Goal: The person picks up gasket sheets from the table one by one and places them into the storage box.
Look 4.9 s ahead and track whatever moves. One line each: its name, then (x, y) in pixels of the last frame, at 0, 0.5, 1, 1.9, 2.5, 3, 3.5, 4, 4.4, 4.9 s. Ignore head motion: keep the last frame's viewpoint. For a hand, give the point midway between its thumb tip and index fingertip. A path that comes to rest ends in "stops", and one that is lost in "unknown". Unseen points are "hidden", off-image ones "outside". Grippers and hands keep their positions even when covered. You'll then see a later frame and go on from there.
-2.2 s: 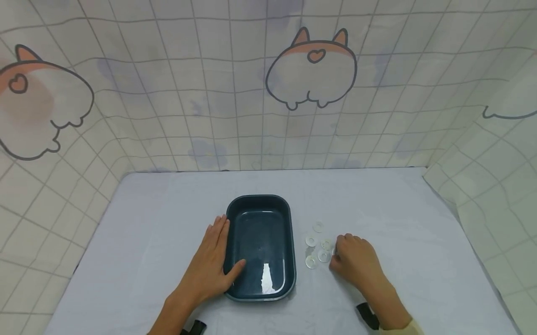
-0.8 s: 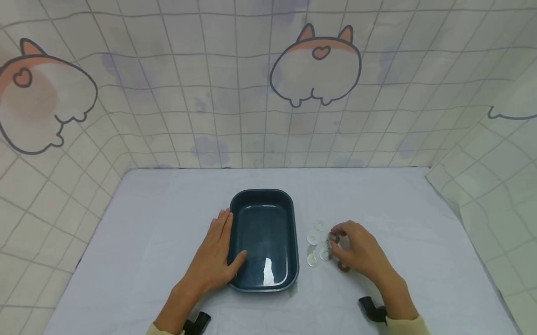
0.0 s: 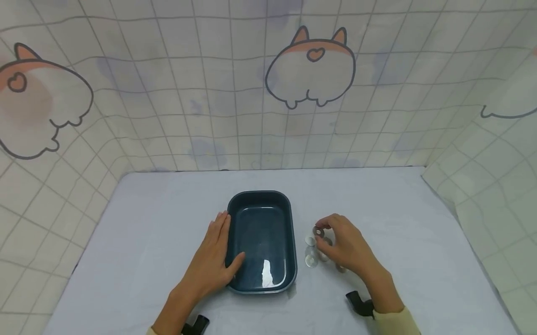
silver metal washer gasket: (319, 232) (310, 229) (300, 227) (284, 220) (277, 219) (270, 220) (264, 222) (260, 222) (262, 230) (262, 230)
right hand: (315, 230) (305, 227) (296, 225) (282, 220) (275, 219) (269, 219) (263, 220) (259, 220) (257, 217) (270, 217)

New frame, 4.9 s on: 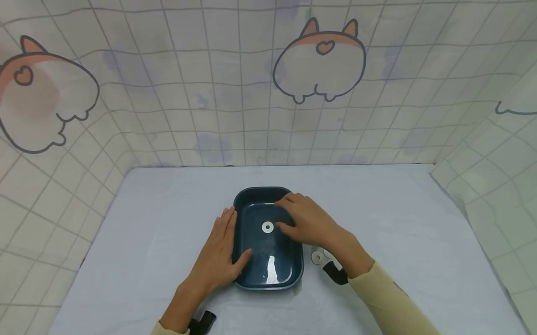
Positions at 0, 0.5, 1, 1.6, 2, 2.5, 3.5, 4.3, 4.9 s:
right hand: (276, 214) (291, 216) (314, 226) (334, 246) (342, 256) (343, 261) (346, 263) (345, 264) (340, 258)

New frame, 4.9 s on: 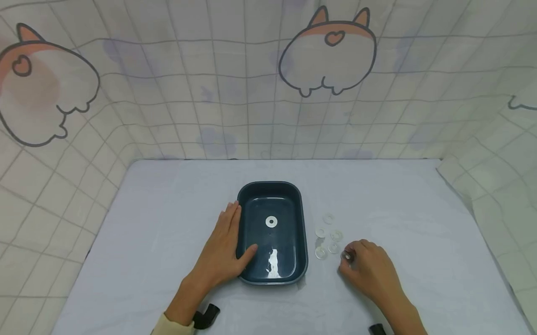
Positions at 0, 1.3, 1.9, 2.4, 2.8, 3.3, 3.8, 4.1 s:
silver metal washer gasket: (348, 255) (335, 246) (330, 241) (323, 236) (320, 232) (312, 223) (304, 219) (300, 219)
right hand: (343, 254) (330, 243) (325, 240) (318, 235) (316, 230) (307, 222) (300, 219) (296, 219)

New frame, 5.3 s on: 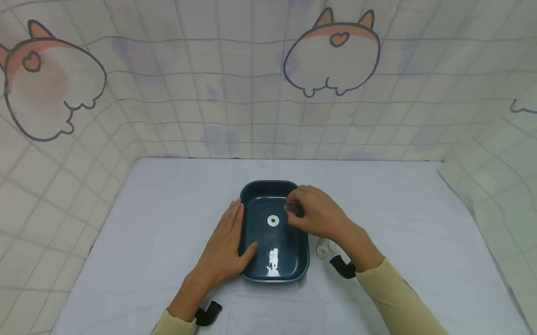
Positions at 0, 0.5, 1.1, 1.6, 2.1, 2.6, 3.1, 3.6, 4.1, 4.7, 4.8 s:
silver metal washer gasket: (290, 207) (283, 202) (281, 200) (276, 209) stops
right hand: (287, 209) (281, 204) (278, 199) (277, 196) (293, 202) (305, 209) (316, 218) (325, 230) (332, 230) (335, 233) (335, 234)

